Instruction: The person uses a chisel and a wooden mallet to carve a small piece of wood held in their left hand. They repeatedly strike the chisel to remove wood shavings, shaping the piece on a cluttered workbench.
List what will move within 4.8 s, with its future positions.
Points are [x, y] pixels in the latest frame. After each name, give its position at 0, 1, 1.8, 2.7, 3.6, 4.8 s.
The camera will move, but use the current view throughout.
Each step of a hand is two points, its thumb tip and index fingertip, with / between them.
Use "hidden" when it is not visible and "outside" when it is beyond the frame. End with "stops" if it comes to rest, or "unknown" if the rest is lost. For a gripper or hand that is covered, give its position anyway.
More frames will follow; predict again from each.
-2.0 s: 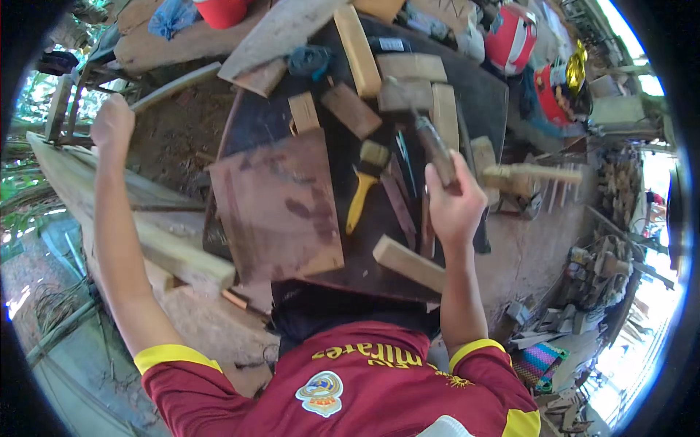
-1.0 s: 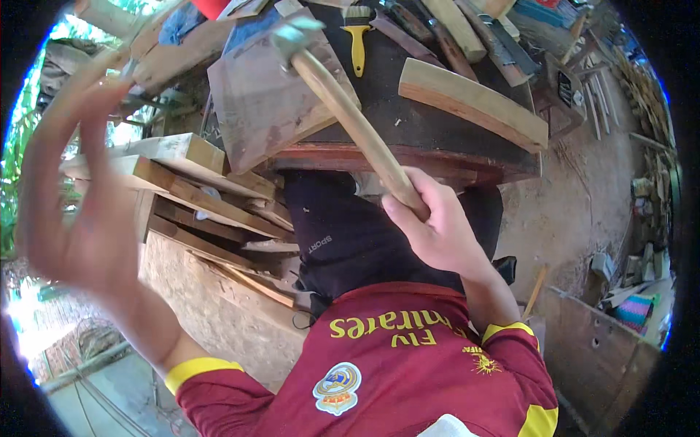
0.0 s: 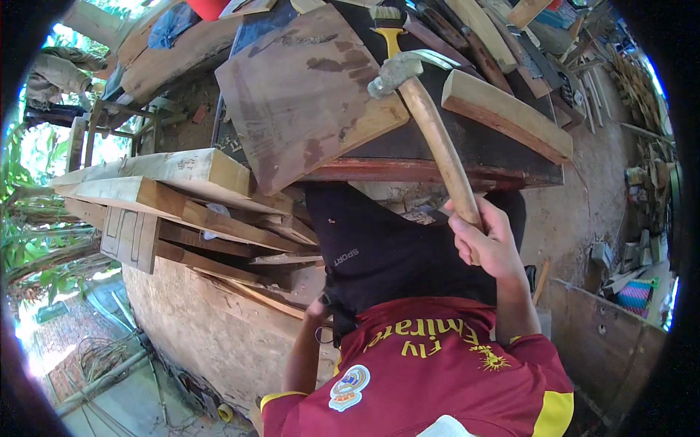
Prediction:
claw hammer with wooden handle: [431, 131] [435, 126] [453, 127] [492, 135] [482, 121] [462, 120]
right hand: [456, 220]/[448, 206] [458, 215]/[450, 208] [464, 210]/[455, 204] [483, 205]/[483, 210] [491, 188]/[499, 185] [450, 185]/[453, 176]

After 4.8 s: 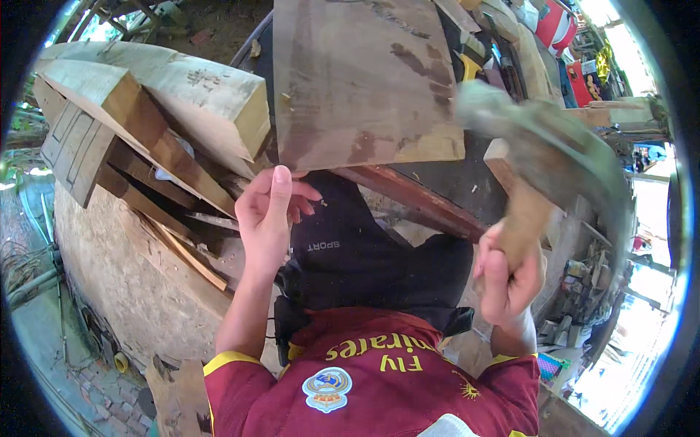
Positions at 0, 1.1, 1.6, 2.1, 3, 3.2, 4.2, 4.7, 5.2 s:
claw hammer with wooden handle: [530, 202] [468, 19] [505, 61] stops
rectangular wooden block mallet: [501, 164] [501, 164] [501, 164] [501, 164] [525, 200] [524, 200] [520, 223] [502, 218] [506, 222]
left hand: [280, 169]/[303, 179] [244, 290]/[245, 298] [280, 317]/[296, 318] [265, 295]/[268, 298] [321, 199]/[325, 187] [299, 145]/[325, 171] [532, 179]/[538, 177] [514, 110]/[519, 110] [507, 102]/[511, 103]
right hand: [486, 247]/[484, 237] [476, 32]/[493, 25] [527, 61]/[533, 53] [537, 158]/[542, 149] [519, 232]/[543, 211] [513, 234]/[541, 211] [498, 246]/[533, 215] [493, 256]/[525, 223] [498, 252]/[527, 223]

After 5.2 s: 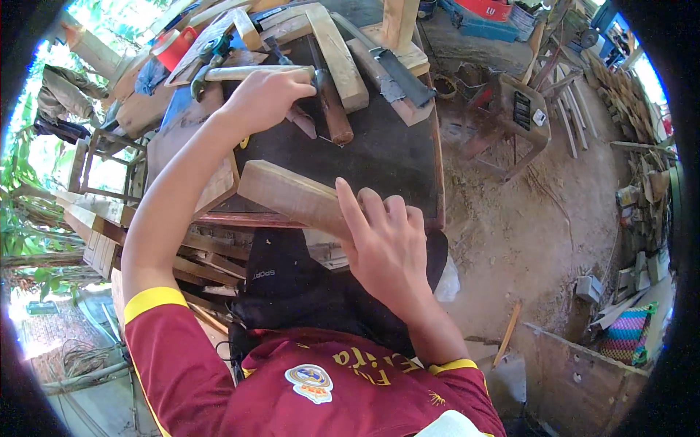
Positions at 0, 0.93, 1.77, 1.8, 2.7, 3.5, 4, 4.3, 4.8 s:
rectangular wooden block mallet: [304, 200] [317, 189] [331, 188] [332, 191] [357, 194] [361, 196] [364, 196] [373, 199] [366, 198]
wide chisel with wooden handle: hidden hidden [225, 144] [231, 145] [295, 118] [306, 124] [308, 139] stops
left hand: [293, 93]/[305, 88] [288, 56]/[302, 37] [243, 109]/[236, 87] [266, 116]/[257, 91] [348, 80]/[324, 66] [364, 110]/[338, 94] [359, 155]/[349, 129] [358, 164]/[362, 141] [367, 150]/[352, 130]
right hand: [353, 234]/[347, 185] [353, 235]/[368, 183] [352, 230]/[372, 179] [351, 231]/[373, 180] [358, 230]/[393, 180] [359, 230]/[395, 180] [366, 232]/[399, 183] [377, 234]/[404, 185] [363, 232]/[402, 186]

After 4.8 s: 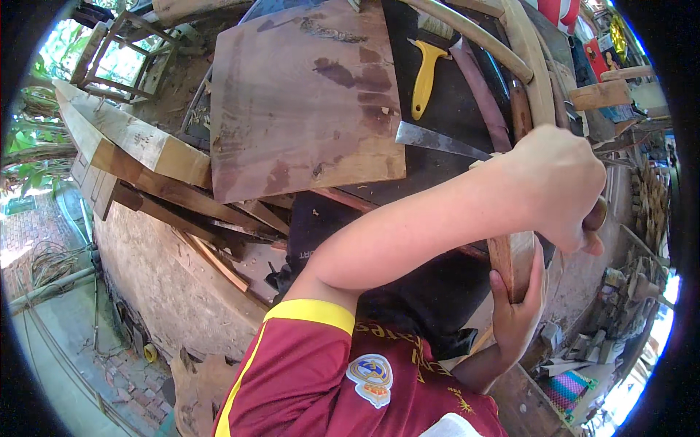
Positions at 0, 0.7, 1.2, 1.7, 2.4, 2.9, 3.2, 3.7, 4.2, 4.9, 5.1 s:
rectangular wooden block mallet: [511, 243] [547, 259] [597, 284] [603, 289] [614, 280] [600, 199] [610, 206] [612, 206] [609, 204] [621, 240] [620, 250]
wide chisel with wooden handle: [509, 164] [509, 156] [511, 152] [512, 144] [514, 141] [503, 144] [505, 144] [499, 142] [498, 141] [468, 128] [493, 137]
left hand: [574, 245]/[561, 203] [576, 195]/[574, 175] [569, 183]/[562, 167] [586, 172]/[564, 147] [576, 165]/[564, 145] [563, 170]/[552, 151] [561, 166]/[552, 149] [554, 162]/[544, 147] [560, 174]/[539, 148] [532, 146]/[519, 131] [554, 163]/[538, 140]
right hand: [495, 272]/[536, 245] [536, 291]/[548, 270] [555, 310]/[578, 288] [553, 313]/[583, 288] [592, 269]/[614, 269] [567, 254]/[607, 243] [573, 246]/[612, 242] [567, 251]/[606, 237] [567, 248]/[609, 239] [581, 255]/[610, 247] [588, 259]/[616, 256]

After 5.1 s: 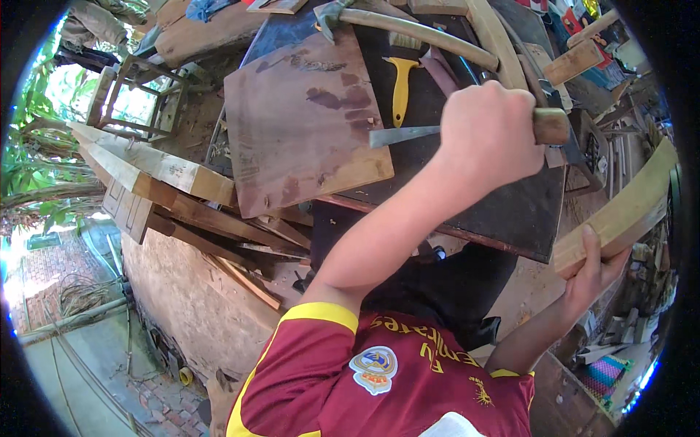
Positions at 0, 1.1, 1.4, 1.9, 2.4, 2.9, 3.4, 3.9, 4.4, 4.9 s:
rectangular wooden block mallet: [623, 213] [625, 206] [623, 215] [616, 169] [622, 222] [616, 187] [619, 164] [605, 142] [611, 169] [608, 180]
wide chisel with wooden handle: [468, 129] [470, 121] [471, 113] stops
left hand: [531, 140]/[510, 122] [531, 126]/[517, 111] [532, 118]/[517, 101] [527, 112]/[518, 100] [526, 113]/[517, 100] [528, 115]/[519, 101] [525, 116]/[512, 101] [523, 113]/[510, 103] [526, 120]/[512, 106] [522, 121]/[511, 109]
right hand: [591, 228]/[622, 221] [599, 213]/[627, 208] [603, 212]/[634, 206] [577, 188]/[620, 175] [614, 204]/[634, 210] [589, 192]/[617, 186] [575, 186]/[610, 171] [563, 189]/[604, 167] [573, 191]/[607, 174] [575, 193]/[602, 184]

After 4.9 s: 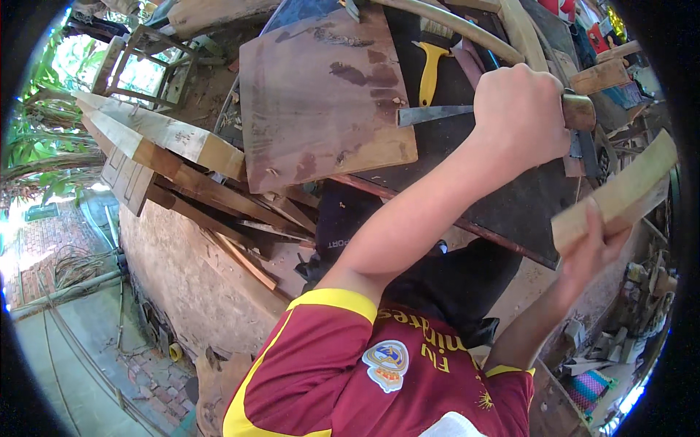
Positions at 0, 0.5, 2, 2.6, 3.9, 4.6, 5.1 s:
rectangular wooden block mallet: [621, 197] [604, 173] [581, 152] [607, 177] [579, 159] [584, 152] [626, 199]
wide chisel with wooden handle: [495, 110] [493, 111] [486, 111] [487, 111] [483, 107] stops
left hand: [549, 125]/[539, 111] [547, 129]/[539, 112] [539, 125]/[535, 108] [539, 123]/[535, 107] [537, 119]/[532, 101] [532, 117]/[527, 103] [536, 121]/[527, 104]
right hand: [589, 203]/[614, 199] [567, 203]/[605, 191] [563, 203]/[603, 186] [564, 204]/[603, 188] [560, 210]/[596, 195] [566, 203]/[602, 186] [590, 226]/[617, 219]

